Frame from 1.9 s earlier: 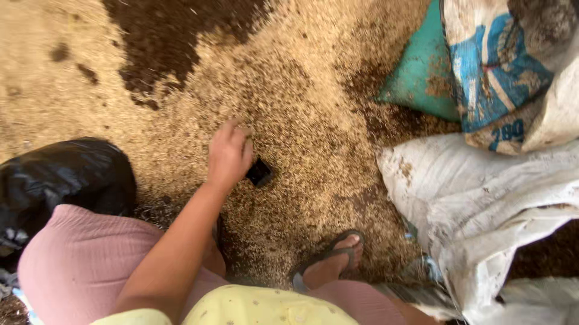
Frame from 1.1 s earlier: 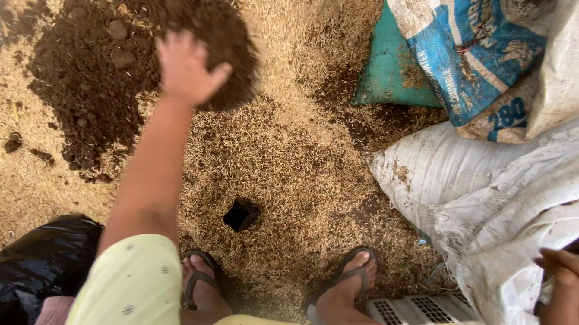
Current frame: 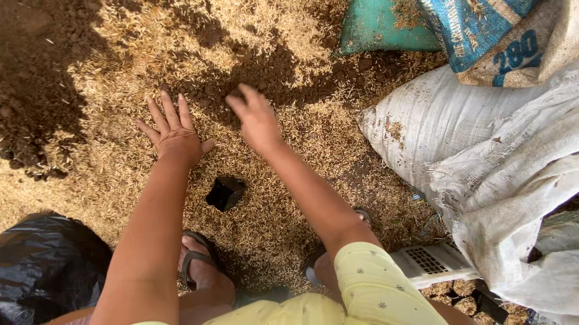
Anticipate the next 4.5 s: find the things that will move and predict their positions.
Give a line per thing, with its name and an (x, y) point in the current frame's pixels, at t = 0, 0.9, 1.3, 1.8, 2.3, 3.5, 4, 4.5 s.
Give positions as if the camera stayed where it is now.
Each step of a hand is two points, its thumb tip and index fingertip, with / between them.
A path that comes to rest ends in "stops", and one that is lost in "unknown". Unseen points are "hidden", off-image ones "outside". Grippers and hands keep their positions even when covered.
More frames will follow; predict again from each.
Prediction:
left hand: (217, 142)/(179, 95) (219, 147)/(180, 101) (218, 147)/(179, 101) (216, 145)/(179, 99) (216, 145)/(179, 99) (216, 146)/(175, 99) (217, 147)/(177, 102) (215, 148)/(176, 106)
right hand: (240, 106)/(228, 87) (334, 82)/(333, 75) (280, 90)/(278, 95) (229, 31)/(233, 31) (243, 72)/(252, 60) (267, 30)/(268, 14) (285, 62)/(291, 54) outside

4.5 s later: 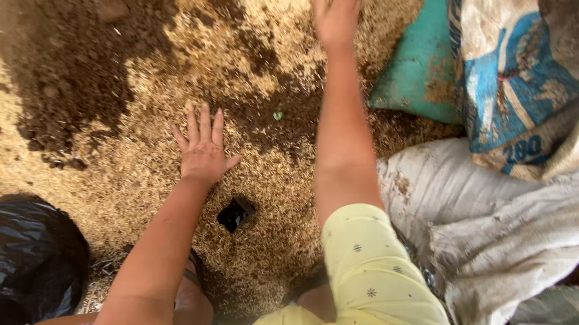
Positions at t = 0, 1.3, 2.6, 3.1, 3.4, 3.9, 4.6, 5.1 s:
flat grey-black seedling bag: hidden hidden (280, 103) (175, 166) stops
left hand: (244, 155)/(220, 108) (252, 125)/(239, 100) (256, 122)/(248, 104) (253, 116)/(244, 90) (260, 117)/(246, 86) (319, 107)/(295, 83) (260, 148)/(245, 113) (260, 149)/(245, 112)
right hand: outside (334, 25)/(335, 17) (297, 116)/(304, 87) (285, 76)/(309, 48) (317, 133)/(327, 114) (326, 109)/(332, 106) (369, 128)/(392, 120) (346, 142)/(358, 135)

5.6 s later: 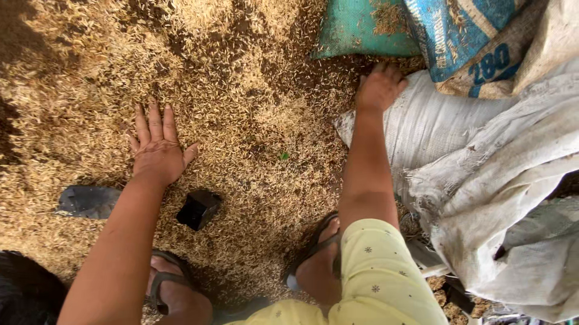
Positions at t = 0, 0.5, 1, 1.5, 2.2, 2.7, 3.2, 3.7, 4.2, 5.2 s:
crumpled black seedling bag: hidden (337, 72) (79, 130) stops
left hand: (198, 144)/(167, 107) (198, 145)/(166, 106) (200, 131)/(173, 90) (183, 135)/(150, 100) (186, 132)/(153, 94) (192, 123)/(159, 86) (171, 135)/(165, 136) (175, 132)/(169, 131) (176, 133)/(168, 137) (169, 138)/(168, 136)
right hand: (367, 75)/(382, 67) (353, 69)/(351, 70) (189, 111)/(191, 99) (549, 134)/(557, 131) (472, 133)/(470, 121) outside (501, 124)/(497, 116) (468, 152)/(464, 143) (556, 161)/(520, 115) (467, 167)/(459, 161)

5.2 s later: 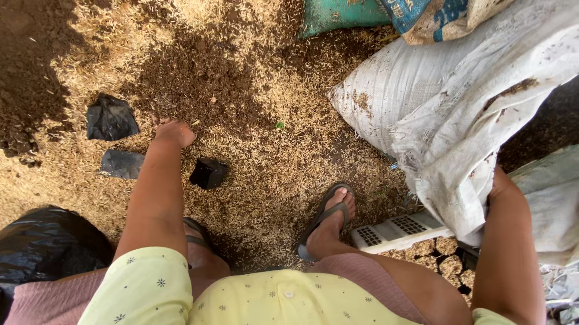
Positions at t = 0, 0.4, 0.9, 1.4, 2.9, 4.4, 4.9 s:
left hand: (186, 134)/(185, 134) (186, 134)/(186, 134) (192, 123)/(192, 117) (231, 118)/(186, 90) (214, 62)/(201, 50) (193, 107)/(170, 85) (222, 60)/(186, 36)
right hand: (471, 153)/(463, 149) (472, 167)/(469, 159) (455, 69)/(412, 76) (269, 100)/(284, 96) (278, 76)/(280, 76) (225, 75)/(229, 59) (235, 35)/(244, 22)

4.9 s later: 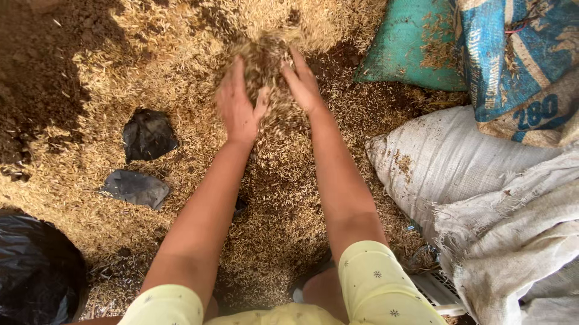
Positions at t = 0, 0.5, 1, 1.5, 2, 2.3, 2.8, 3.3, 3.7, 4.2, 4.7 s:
left hand: (274, 91)/(242, 59) (294, 120)/(291, 102) (331, 130)/(295, 95) (298, 90)/(267, 56) (307, 93)/(281, 62) (270, 116)/(237, 92) (286, 133)/(253, 109) (279, 131)/(251, 93) (252, 154)/(230, 116) (256, 138)/(236, 102) (273, 153)/(249, 133)
right hand: (289, 64)/(297, 51) (364, 109)/(355, 105) (331, 123)/(325, 123) (339, 81)/(366, 71) (328, 122)/(335, 109) (307, 42)/(326, 27) (342, 146)/(357, 145) (339, 136)/(347, 135) (312, 57)/(339, 41) (339, 130)/(343, 118) (315, 175)/(324, 170)

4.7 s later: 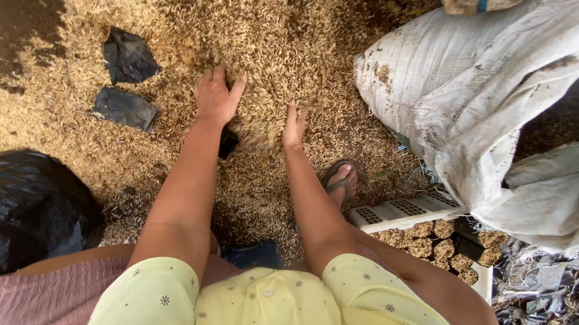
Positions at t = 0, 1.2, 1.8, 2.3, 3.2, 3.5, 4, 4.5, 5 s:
small open black seedling bag: (227, 142) (227, 142) (202, 139) (148, 138) (174, 138) (188, 141) (188, 141) (200, 53) (203, 130)
left hand: (245, 74)/(222, 65) (239, 77)/(223, 64) (176, 140)/(176, 134) (113, 148)/(109, 141) (141, 155)/(137, 147) (149, 157)/(147, 148) (150, 160)/(145, 150) (169, 68)/(156, 62) (183, 134)/(158, 131)
right hand: (292, 102)/(304, 105) (324, 38)/(320, 44) (337, 85)/(359, 83) (361, 15)/(379, 9) outside (286, 22)/(295, 12) (283, 21)/(288, 4) (317, 31)/(322, 35) (362, 126)/(367, 98)

